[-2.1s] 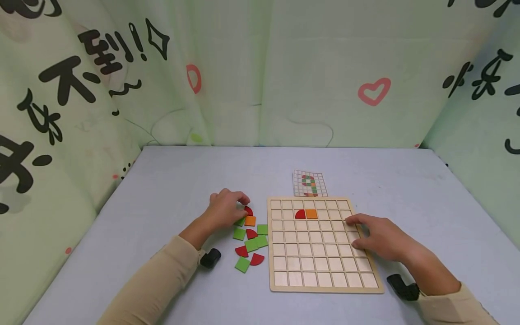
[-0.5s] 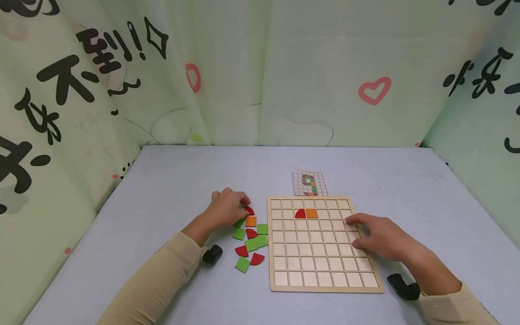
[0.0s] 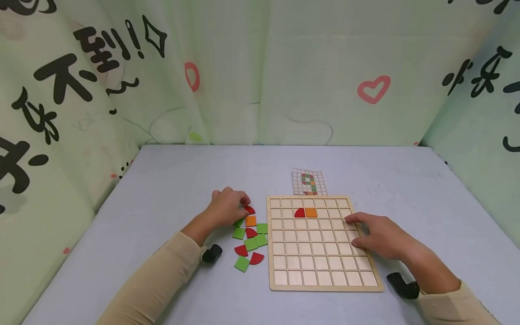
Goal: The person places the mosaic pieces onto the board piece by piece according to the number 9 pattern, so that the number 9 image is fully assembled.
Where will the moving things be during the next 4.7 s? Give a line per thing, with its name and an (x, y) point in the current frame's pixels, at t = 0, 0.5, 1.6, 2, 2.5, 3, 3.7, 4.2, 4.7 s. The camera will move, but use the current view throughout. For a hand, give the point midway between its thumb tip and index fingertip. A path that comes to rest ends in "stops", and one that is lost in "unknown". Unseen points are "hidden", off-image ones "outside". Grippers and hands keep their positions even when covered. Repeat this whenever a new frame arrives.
red quarter-circle tile: (250, 209) (257, 205) (284, 206) (293, 207) (305, 209) (313, 210) (320, 210) stops
left hand: (259, 207) (266, 205) (293, 204) (302, 205) (313, 208) (321, 208) (327, 207) (330, 207) (332, 209)

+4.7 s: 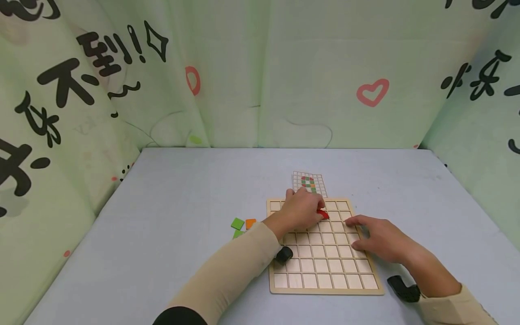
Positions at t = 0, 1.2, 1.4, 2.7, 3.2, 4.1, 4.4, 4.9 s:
left hand: (332, 212) (332, 212) (332, 212) (327, 211) (325, 213) (306, 209) (294, 206) (282, 208)

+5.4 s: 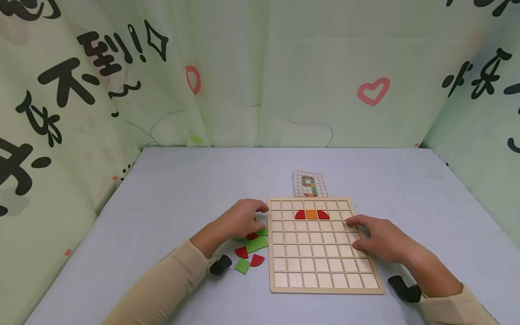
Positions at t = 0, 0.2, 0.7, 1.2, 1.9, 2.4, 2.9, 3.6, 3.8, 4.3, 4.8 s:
green square tile: (263, 232) (263, 232) (263, 232) (262, 229) (263, 225) (267, 223) (271, 223) (276, 222) (279, 223) (284, 222) (292, 223)
left hand: (277, 218) (277, 221) (275, 224) (275, 227) (275, 224) (279, 222) (283, 222) (288, 221) (290, 221) (295, 220) (303, 221)

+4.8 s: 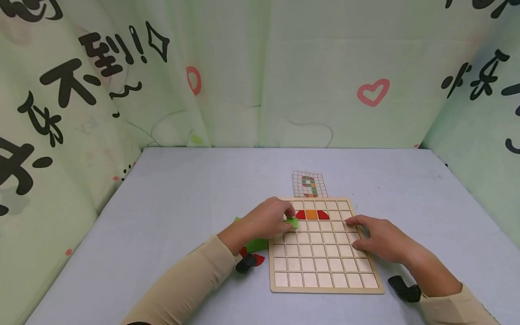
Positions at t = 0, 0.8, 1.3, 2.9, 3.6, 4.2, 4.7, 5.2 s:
green square tile: (292, 223) (300, 224) stops
left hand: (303, 221) (310, 221) (313, 222) (312, 223) (314, 222) (314, 223) (313, 221) (305, 219)

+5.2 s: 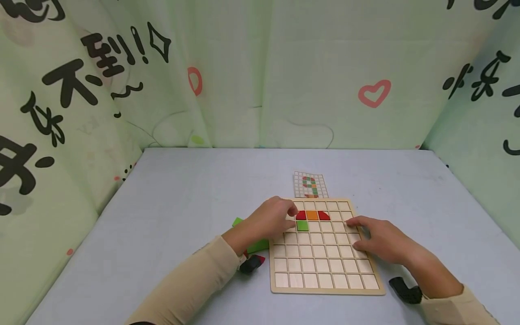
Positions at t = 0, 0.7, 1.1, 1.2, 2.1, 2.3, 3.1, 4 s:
left hand: (306, 220) (289, 212) (278, 208) (275, 207) (263, 216) stops

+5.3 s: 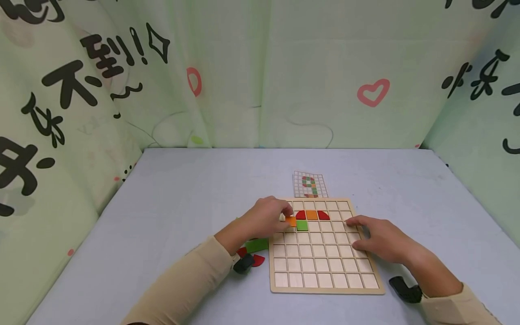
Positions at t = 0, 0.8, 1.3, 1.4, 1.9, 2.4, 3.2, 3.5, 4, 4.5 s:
orange square tile: (291, 222) (312, 224) (322, 227) (323, 227) stops
left hand: (301, 220) (321, 220) (332, 223) (333, 224) (335, 223) (334, 224) (337, 224) (338, 224) (337, 223) (331, 220)

